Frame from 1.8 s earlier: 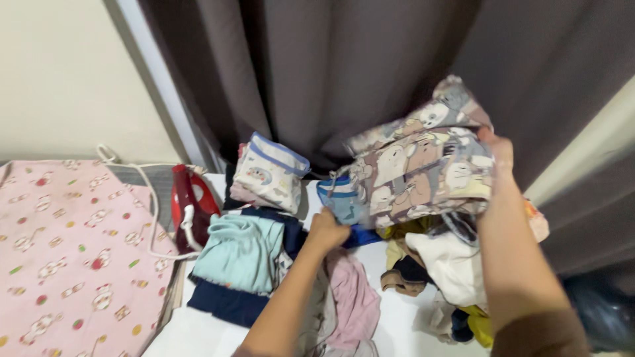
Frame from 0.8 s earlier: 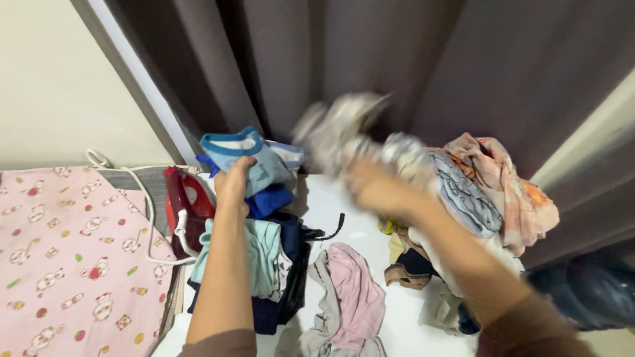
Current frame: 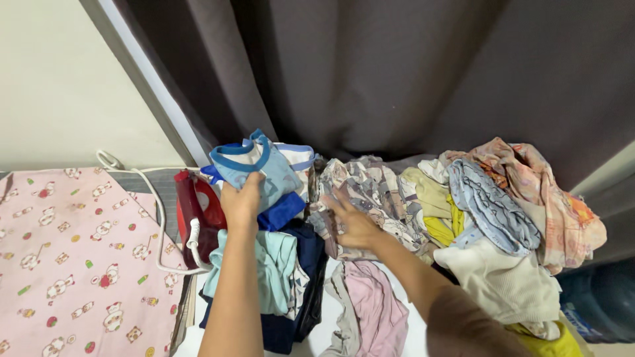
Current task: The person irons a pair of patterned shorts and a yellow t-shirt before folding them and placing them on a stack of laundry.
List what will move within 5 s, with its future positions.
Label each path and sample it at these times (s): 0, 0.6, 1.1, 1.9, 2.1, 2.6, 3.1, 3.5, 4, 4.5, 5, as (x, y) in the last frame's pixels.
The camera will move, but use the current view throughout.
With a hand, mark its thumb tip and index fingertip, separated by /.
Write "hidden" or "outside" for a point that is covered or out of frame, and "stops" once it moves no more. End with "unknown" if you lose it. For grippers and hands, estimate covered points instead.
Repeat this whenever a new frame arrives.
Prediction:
bear-patterned shorts: (365, 203) (371, 210) (371, 210) (384, 205) (391, 205) stops
light blue dinosaur-print shirt: (256, 169) (259, 167) (260, 166) (257, 153) (274, 143) (348, 142) (273, 157) stops
royal blue cloth: (281, 210) (283, 209) (283, 211) (276, 208) (279, 208) (313, 209) (179, 215) (388, 246) (433, 339) (419, 334) (419, 334)
pink and grey garment: (367, 309) (367, 309) (367, 309) (367, 309) (367, 309) (367, 309) (367, 309) (367, 309) (365, 327) (362, 294) (385, 280)
yellow t-shirt: (443, 224) (443, 224) (443, 224) (443, 224) (443, 224) (443, 224) (443, 224) (443, 224) (443, 224) (443, 224) (544, 224)
pale yellow garment: (427, 196) (421, 184) (436, 187) (469, 204) (469, 204) (469, 204) (469, 204) (469, 204) (469, 204) (458, 191) (521, 180)
bunch of orange, blue and white clothes: (506, 228) (518, 217) (524, 233) (541, 329) stops
left hand: (260, 175)/(251, 172) (263, 173)/(253, 170) (264, 171)/(254, 167) (255, 161)/(247, 151) (266, 154)/(258, 141) (315, 220)/(286, 172) (188, 233)/(160, 186) (377, 326)/(347, 243) (371, 337)/(359, 317) (363, 303)/(363, 242) (392, 274)/(399, 226)
right hand: (343, 233)/(329, 194) (425, 214)/(420, 177) (440, 228)/(448, 182) (336, 236)/(350, 194) (339, 222)/(353, 173) (340, 145)/(338, 127) (267, 178)/(265, 151) (394, 229)/(407, 178) (430, 327)/(434, 281) (444, 248)/(468, 188) (521, 222)/(544, 212)

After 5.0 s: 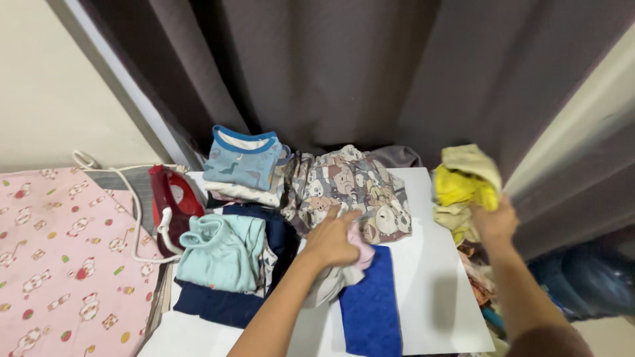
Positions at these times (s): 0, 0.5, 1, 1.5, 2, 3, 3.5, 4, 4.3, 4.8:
royal blue cloth: (371, 302) (371, 302) (371, 302) (380, 304) (423, 290) (425, 334) hidden hidden hidden hidden
pink and grey garment: (347, 260) (382, 255) (334, 256) (307, 283) (307, 283) (307, 283) (307, 283) (307, 283) hidden hidden
yellow t-shirt: (461, 188) (482, 185) (482, 198) (484, 218) (526, 218) (281, 224) outside outside (2, 255) outside
pale yellow garment: (471, 167) (516, 154) (522, 149) (522, 149) (570, 146) (385, 253) (385, 253) hidden hidden hidden
left hand: (350, 251)/(357, 209) (394, 242)/(398, 209) (341, 240)/(345, 225) (373, 345)/(387, 291) (450, 322)/(435, 269) (260, 154)/(289, 142) outside outside outside outside
right hand: (472, 203)/(491, 193) (508, 196)/(513, 181) (516, 204)/(519, 180) (519, 215)/(522, 187) (555, 223)/(574, 187) (359, 205)/(378, 156) (118, 97)/(148, 117) outside (68, 224)/(83, 219) (124, 245)/(124, 239)

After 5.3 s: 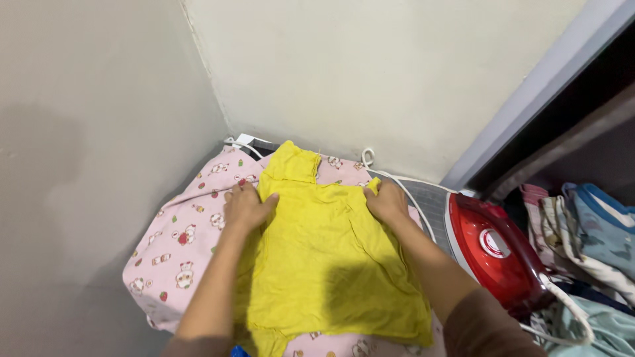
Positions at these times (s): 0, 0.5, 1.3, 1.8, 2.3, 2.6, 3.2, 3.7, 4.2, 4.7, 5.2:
yellow t-shirt: (322, 258) (323, 246) (321, 253) (317, 249) (315, 244) (301, 245) (290, 251) (290, 254) (301, 246) (297, 243) (308, 243)
red iron: (496, 253) (496, 253) (496, 253) (496, 253) (481, 239) (384, 249) (279, 200) (255, 204) (282, 257) (307, 290) (304, 292)
left hand: (274, 202)/(249, 193) (250, 169)/(236, 173) (254, 208)/(237, 195) (321, 246)/(312, 217) (284, 273)/(273, 244) (238, 267)/(228, 254) (222, 263)/(208, 265) (223, 277)/(198, 263) (215, 285)/(212, 302) (223, 326)/(221, 327) (216, 333)/(212, 344)
right hand: (366, 189)/(377, 193) (407, 165)/(416, 168) (400, 211)/(395, 195) (346, 259)/(353, 229) (470, 218)/(491, 217) (367, 241)/(381, 224) (257, 193)/(286, 184) (232, 191)/(265, 181) (256, 249)/(285, 231) (278, 289)/(304, 267) (272, 288)/(298, 264)

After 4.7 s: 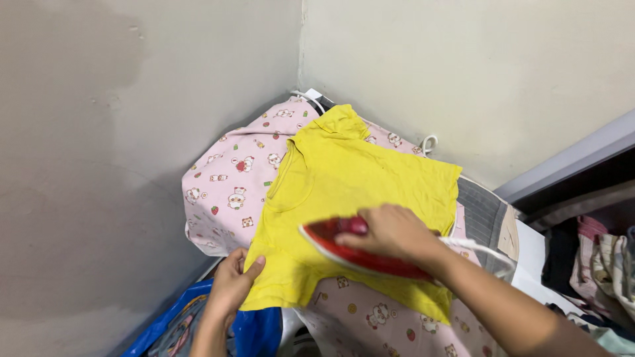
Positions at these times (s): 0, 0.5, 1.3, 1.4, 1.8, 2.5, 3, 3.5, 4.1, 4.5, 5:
yellow t-shirt: (352, 206) (361, 210) (354, 219) (356, 222) (360, 215) (359, 212) (360, 212) (362, 217) (361, 221) (369, 226) (360, 228)
red iron: (365, 248) (360, 249) (414, 248) (416, 227) (419, 279) (398, 233) (405, 211) (481, 255) (526, 286) (536, 276) (536, 276)
left hand: (266, 258)/(263, 260) (256, 263)/(251, 271) (242, 259)/(245, 254) (248, 254)/(245, 243) (274, 215)/(264, 199) (269, 212)/(264, 216) (270, 206)/(267, 212) (267, 212)/(265, 218) (264, 217)/(260, 222) (264, 267)/(267, 238) (246, 249)/(255, 241)
right hand: (337, 239)/(361, 228) (330, 236)/(356, 224) (393, 243)/(421, 232) (390, 216)/(419, 208) (403, 278)/(425, 265) (385, 229)/(404, 216) (382, 200)/(406, 193) (467, 227)/(500, 237) (522, 249)/(562, 266) (442, 346)/(444, 306) (475, 309)/(470, 302)

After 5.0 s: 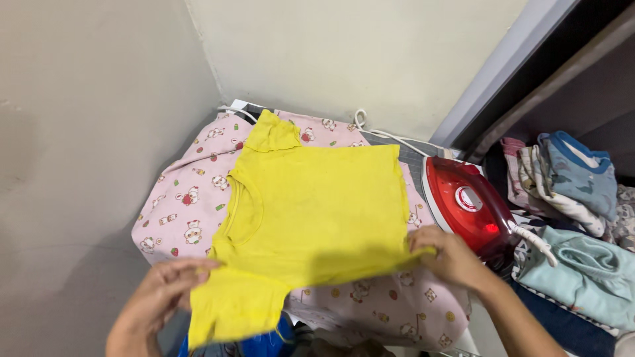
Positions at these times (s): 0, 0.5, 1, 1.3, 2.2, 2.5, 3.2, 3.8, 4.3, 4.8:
yellow t-shirt: (308, 218) (314, 188) (314, 185) (310, 203) (312, 208) (310, 206) (298, 194) (309, 209) (314, 202) (309, 202)
red iron: (468, 206) (468, 206) (468, 206) (468, 206) (468, 206) (465, 208) (297, 225) (369, 190) (372, 173) (439, 174)
left hand: (204, 273)/(213, 263) (235, 203)/(223, 208) (219, 200)/(218, 200) (209, 233)/(205, 237) (280, 251)/(269, 215) (224, 238)/(204, 223) (202, 244)/(194, 238) (227, 224)/(215, 199) (247, 129)/(240, 130) (256, 130)/(249, 125)
right hand: (424, 255)/(418, 251) (392, 221)/(391, 208) (412, 200)/(405, 193) (410, 233)/(403, 225) (431, 204)/(456, 184) (458, 190)/(478, 191) (281, 230)/(306, 212) (350, 182)/(378, 172) (354, 156)/(383, 156) (423, 148)/(456, 153)

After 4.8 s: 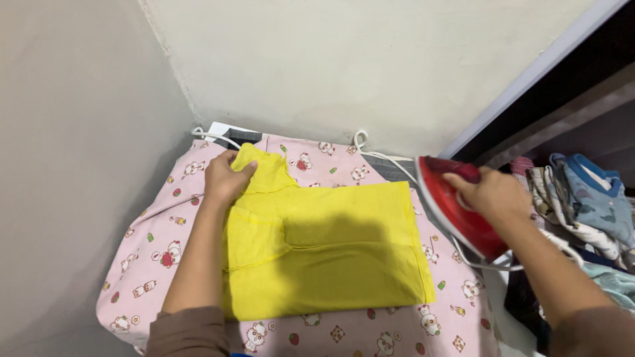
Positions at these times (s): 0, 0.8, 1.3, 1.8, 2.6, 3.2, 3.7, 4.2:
yellow t-shirt: (322, 248) (313, 283) (331, 296) (330, 297) (330, 322) (330, 322) (330, 322) (322, 287)
red iron: (463, 206) (484, 220) (484, 220) (484, 220) (326, 280) (269, 306) (380, 257) (363, 188)
left hand: (250, 164)/(240, 158) (200, 252)/(214, 234) (252, 271)/(264, 245) (290, 291)/(252, 231) (189, 331)/(172, 327) (93, 343)/(77, 340) (228, 250)/(229, 232) (270, 259)/(253, 228)
right hand: (444, 178)/(475, 179) (398, 238)/(388, 228) (349, 274)/(341, 246) (377, 260)/(400, 224) (305, 286)/(324, 255) (241, 328)/(265, 288) (355, 264)/(373, 241) (346, 189)/(367, 163)

